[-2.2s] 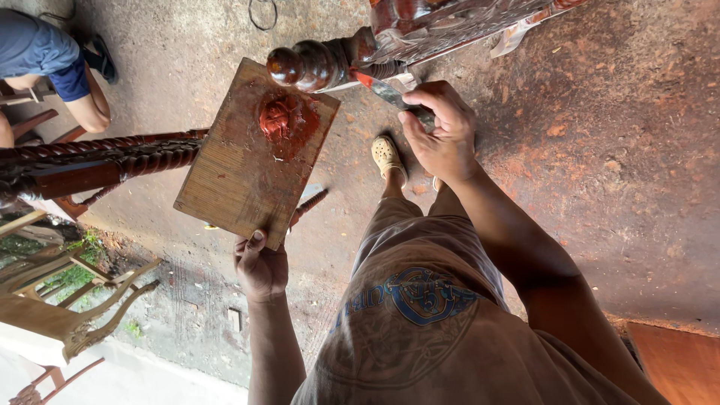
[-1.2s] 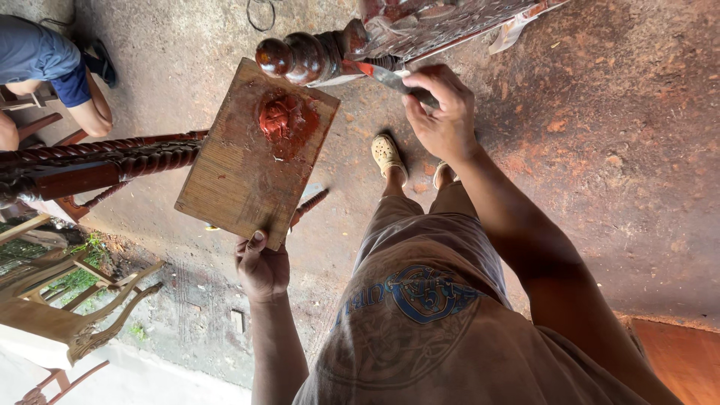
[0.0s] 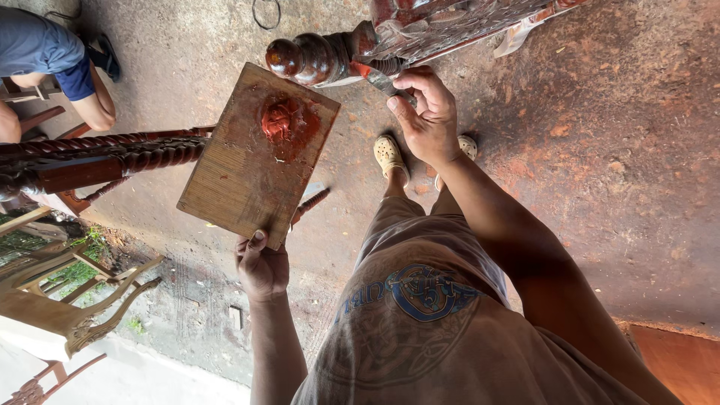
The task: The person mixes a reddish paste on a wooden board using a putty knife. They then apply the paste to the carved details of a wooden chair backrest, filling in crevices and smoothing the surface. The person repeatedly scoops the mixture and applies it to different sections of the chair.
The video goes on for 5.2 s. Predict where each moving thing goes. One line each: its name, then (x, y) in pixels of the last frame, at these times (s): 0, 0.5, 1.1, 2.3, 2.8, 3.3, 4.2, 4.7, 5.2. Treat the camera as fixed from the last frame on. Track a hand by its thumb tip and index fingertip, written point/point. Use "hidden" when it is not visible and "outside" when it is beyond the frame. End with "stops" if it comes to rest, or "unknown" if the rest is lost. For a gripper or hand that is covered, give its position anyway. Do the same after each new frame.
wooden board with red paste: (260, 154) (260, 154) (263, 153) (264, 155) (266, 155) (267, 152) (257, 137) (218, 120) (205, 103)
putty knife with dark handle: (385, 84) (391, 82) (391, 77) (391, 84) (388, 83) (391, 89) (336, 154) (306, 157) (290, 158)
left hand: (259, 234)/(255, 218) (262, 232)/(257, 213) (263, 233)/(257, 218) (265, 233)/(259, 216) (266, 231)/(261, 215) (265, 228)/(261, 214) (257, 223)/(256, 207) (221, 207)/(224, 187) (211, 187)/(211, 170)
right hand: (391, 100)/(398, 84) (394, 97)/(400, 82) (400, 94)/(405, 81) (397, 102)/(402, 86) (392, 104)/(398, 85) (397, 112)/(404, 96) (351, 168)/(341, 147) (319, 171)/(314, 156) (309, 177)/(298, 157)

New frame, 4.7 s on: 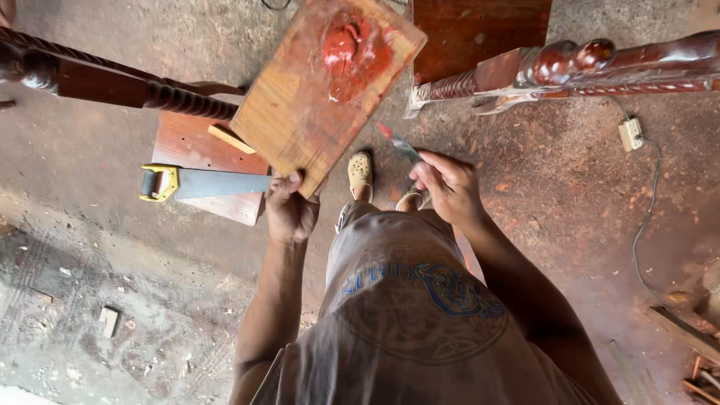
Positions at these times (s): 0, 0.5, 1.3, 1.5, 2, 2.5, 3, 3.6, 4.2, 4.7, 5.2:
wooden board with red paste: (327, 84) (326, 62) (345, 72) (324, 72) (349, 88) (354, 110) (356, 116) (356, 115) (355, 113) (367, 108) (344, 112)
putty knife with dark handle: (405, 150) (406, 146) (398, 149) (434, 166) (531, 119) (515, 109) (521, 119) (511, 106) (525, 111) (510, 156) (457, 143)
left hand: (295, 178)/(298, 157) (296, 153)/(296, 134) (320, 172)/(318, 156) (309, 178)/(303, 154) (327, 175)/(320, 150) (336, 196)/(330, 175) (335, 201)/(332, 180) (334, 201)/(332, 183) (336, 200)/(333, 179) (349, 203)/(347, 182) (330, 204)/(325, 186)
right hand: (417, 166)/(413, 151) (419, 170)/(416, 147) (417, 160)/(412, 151) (453, 177)/(445, 168) (543, 136)/(539, 126) (528, 125)/(523, 117) (529, 128)/(524, 121) (515, 124)/(513, 111) (526, 129)/(524, 119) (525, 162)/(526, 149) (479, 155)/(475, 141)

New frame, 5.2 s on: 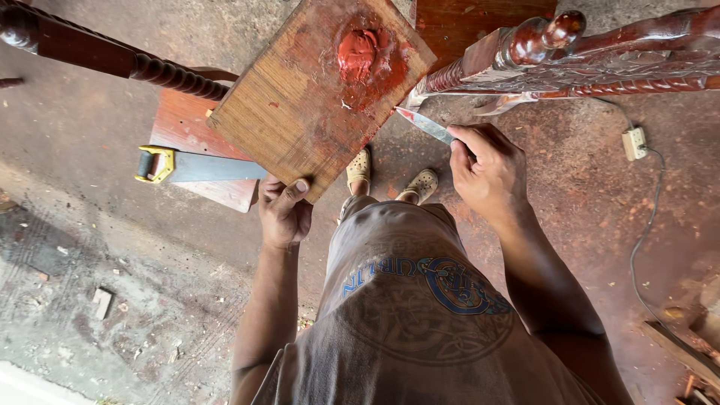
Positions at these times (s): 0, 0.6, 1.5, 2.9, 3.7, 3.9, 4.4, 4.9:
wooden board with red paste: (322, 90) (325, 55) (348, 44) (357, 53) (348, 63) (336, 71) (306, 79) (308, 180)
putty knife with dark handle: (434, 128) (528, 153) (571, 106) (570, 113) (574, 108) (602, 133) (645, 34) outside
left hand: (303, 183)/(300, 165) (293, 149)/(295, 126) (303, 119)/(307, 101) (312, 131)/(313, 118) (310, 144)/(311, 134) (309, 153)/(305, 139) (292, 152)/(288, 133) (343, 219)/(329, 212)
right hand: (455, 141)/(452, 126) (538, 172)/(544, 156) (563, 154)/(583, 123) (557, 168)/(579, 131) (571, 163)/(590, 130) (609, 186)/(623, 156) unknown

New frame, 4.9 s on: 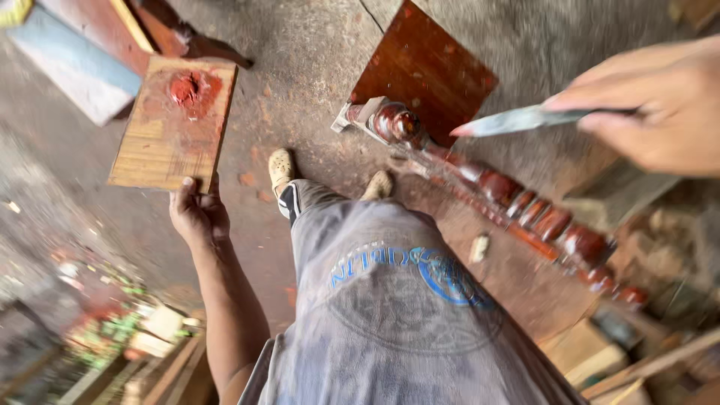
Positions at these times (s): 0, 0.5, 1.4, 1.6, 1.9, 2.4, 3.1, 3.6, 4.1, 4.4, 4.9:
wooden board with red paste: (174, 124) (193, 214) (211, 207) (214, 208) (218, 209) (218, 211) (210, 224) (218, 214) stops
putty knife with dark handle: (531, 117) (471, 121) (465, 121) (472, 121) (468, 123) (469, 111) (479, 114) (457, 138) (466, 126) (473, 121) (462, 129)
left hand: (189, 183)/(179, 169) (221, 254)/(209, 245) (236, 249)/(226, 237) (239, 250)/(229, 238) (243, 250)/(233, 239) (242, 251)/(235, 241) (236, 261)/(229, 252) (243, 252)/(236, 244) stops
right hand: (593, 127)/(566, 110) (515, 112)/(485, 109) (507, 112)/(476, 111) (510, 110)/(479, 111) (508, 118)/(479, 116) (516, 93)/(482, 110) (523, 101)/(490, 114) (504, 118)/(473, 131) (509, 111)/(478, 124) (519, 110)/(481, 121) (507, 121)/(473, 129)

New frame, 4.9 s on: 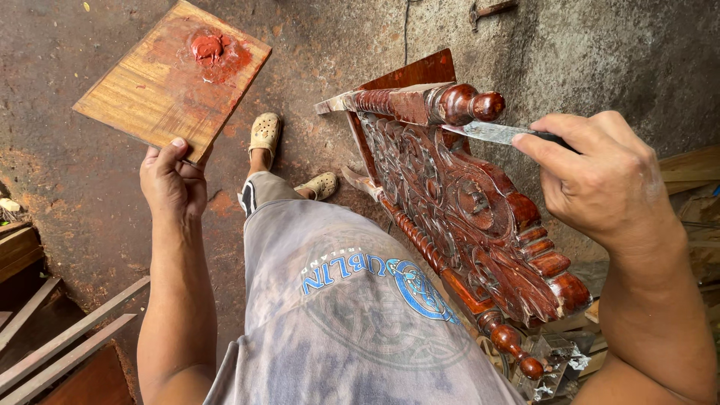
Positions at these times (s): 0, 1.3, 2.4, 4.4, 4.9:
wooden board with red paste: (174, 81) (176, 84) (184, 81) outside outside
putty knife with dark handle: (509, 135) (523, 122) (508, 139) (550, 362) (409, 172)
left hand: (177, 140)/(174, 128) (179, 143)/(175, 129) (185, 140)/(181, 127) (157, 35)/(168, 17) (140, 9)/outside
right hand: (549, 150)/(521, 138) (549, 125)/(533, 120) (548, 144)/(525, 139) (485, 330)/(500, 322) (398, 189)/(411, 184)

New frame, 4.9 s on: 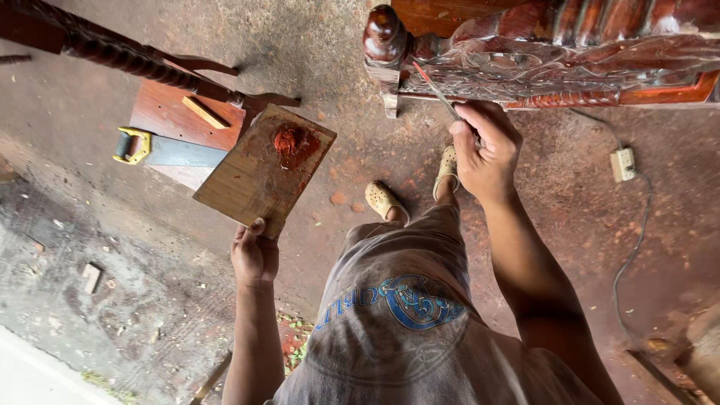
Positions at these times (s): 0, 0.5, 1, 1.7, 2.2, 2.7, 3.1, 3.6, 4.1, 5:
wooden board with red paste: (267, 170) (270, 170) (263, 163) (251, 173) (248, 179) (247, 188) (312, 234) (317, 238) (312, 230) (315, 229)
putty knife with dark handle: (448, 105) (444, 93) (462, 115) (303, 180) (322, 205) outside outside outside outside outside
left hand: (259, 222)/(257, 208) (261, 221)/(262, 207) (258, 215)/(257, 202) (258, 259)/(254, 242) (257, 257)/(254, 239) (278, 236)/(271, 226) (342, 265)/(335, 260) (350, 268)/(344, 263) (348, 261)/(341, 256) (351, 259)/(342, 253)
right hand: (458, 123)/(460, 109) (458, 109)/(457, 97) (483, 138)/(481, 122) (338, 192)/(320, 179) (363, 214)/(342, 201) outside outside outside outside outside

